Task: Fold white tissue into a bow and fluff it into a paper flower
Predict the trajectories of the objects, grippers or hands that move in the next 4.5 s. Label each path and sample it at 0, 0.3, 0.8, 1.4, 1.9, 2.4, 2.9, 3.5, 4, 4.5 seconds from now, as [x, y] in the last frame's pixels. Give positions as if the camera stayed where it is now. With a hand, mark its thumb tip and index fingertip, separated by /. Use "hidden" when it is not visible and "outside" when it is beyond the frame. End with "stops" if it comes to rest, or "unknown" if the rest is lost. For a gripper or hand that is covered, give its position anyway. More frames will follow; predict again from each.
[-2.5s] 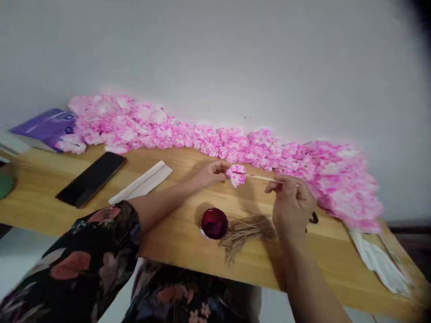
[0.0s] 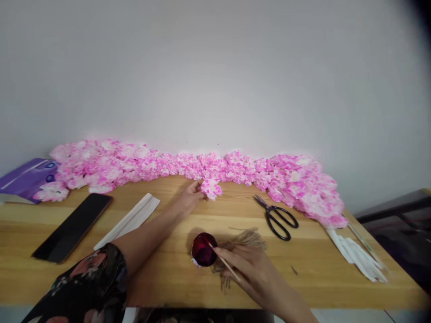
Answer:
pink and white paper flower: [211, 188] [213, 191] [215, 193] stops
left hand: [210, 194]/[207, 186] [210, 197]/[209, 186] [215, 196]/[213, 189] [217, 198]/[214, 193] [216, 200]/[212, 196] stops
right hand: [228, 267]/[214, 251] [232, 212]/[228, 195] [218, 198]/[217, 189] [222, 198]/[221, 197] stops

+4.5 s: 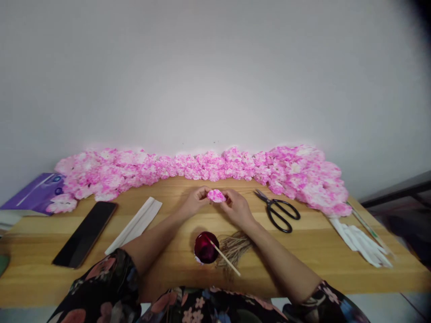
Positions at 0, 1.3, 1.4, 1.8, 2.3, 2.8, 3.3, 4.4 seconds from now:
pink and white paper flower: [216, 196] [282, 173] [297, 174] [288, 187] [287, 188] hidden hidden hidden
right hand: [219, 200]/[218, 197] [279, 176]/[280, 171] [293, 177]/[296, 170] [291, 185]/[289, 182] [291, 186]/[291, 185] [292, 188]/[292, 190] [291, 190]/[290, 189] [281, 189]/[287, 182]

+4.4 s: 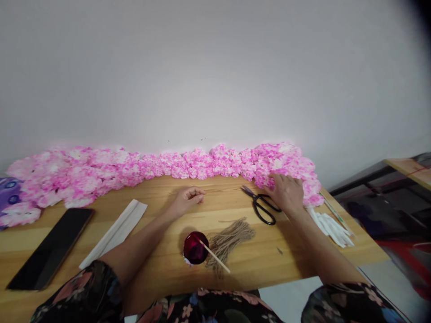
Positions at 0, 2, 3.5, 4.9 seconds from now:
large white tissue sheet: [116, 232] [116, 232] [189, 194] [188, 194]
black scissors: [261, 204] [269, 213] [278, 216] [278, 216]
left hand: [204, 196]/[203, 195] [206, 193]/[202, 197] [190, 192]/[189, 176] [184, 189]/[183, 182]
right hand: [266, 184]/[271, 177] [256, 232]/[252, 212] [197, 190]/[191, 184] [202, 192]/[203, 198]

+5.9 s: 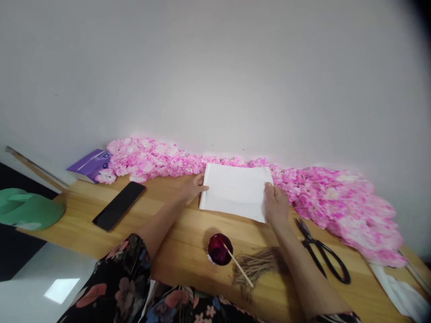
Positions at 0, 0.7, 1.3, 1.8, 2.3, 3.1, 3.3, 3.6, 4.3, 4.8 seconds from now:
large white tissue sheet: [236, 191] [235, 197] [240, 209] [233, 206] [226, 209] stops
left hand: [211, 188]/[212, 173] [205, 188]/[205, 174] [185, 183]/[188, 169] [201, 207]/[203, 195] [182, 182]/[177, 188] [186, 183]/[186, 169] [179, 183]/[178, 164] [172, 183]/[175, 166] [157, 205]/[157, 207] [196, 208]/[202, 197]
right hand: [269, 184]/[271, 197] [274, 192]/[279, 205] [279, 202]/[279, 212] [271, 206]/[273, 209] [256, 202]/[253, 193] [234, 213]/[228, 198] [234, 213]/[228, 198] unknown

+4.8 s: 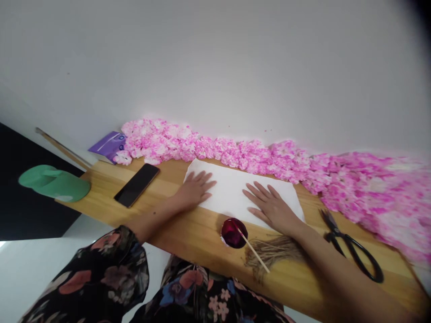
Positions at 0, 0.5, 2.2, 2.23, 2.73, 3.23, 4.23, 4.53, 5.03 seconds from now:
left hand: [210, 193]/[216, 182] [184, 192]/[189, 180] [219, 168]/[218, 169] [219, 168]/[217, 170] [223, 168]/[226, 168] [222, 168]/[220, 171] [220, 160]/[221, 159] [220, 178]/[222, 175] [217, 179]/[219, 168]

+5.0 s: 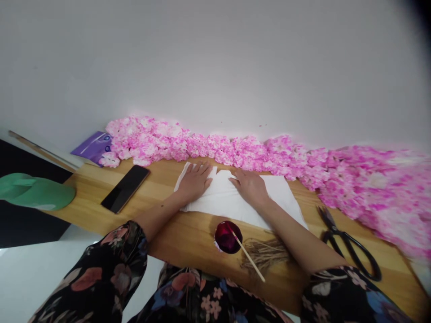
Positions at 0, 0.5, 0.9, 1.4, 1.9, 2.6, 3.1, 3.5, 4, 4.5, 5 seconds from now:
large white tissue sheet: [238, 196] [239, 194] [240, 195] [240, 194] [256, 199] [263, 201] [263, 201] [263, 201] [263, 201] [263, 201] [266, 205]
left hand: [211, 179]/[213, 168] [211, 178]/[213, 167] [210, 175]/[211, 164] [209, 175]/[211, 164] [206, 199]/[209, 184] [169, 182]/[176, 178] [158, 202]/[159, 202] [206, 190]/[205, 175] [185, 180]/[184, 166] [184, 180]/[184, 166] [235, 195]/[235, 193]
right hand: [231, 179]/[233, 175] [231, 181]/[234, 176] [232, 181]/[235, 178] [233, 182]/[235, 175] [239, 213]/[230, 196] [229, 208]/[216, 192] [215, 208]/[204, 203] [214, 211]/[202, 204] [209, 208]/[200, 201] [264, 179]/[254, 169] [284, 187]/[294, 193]

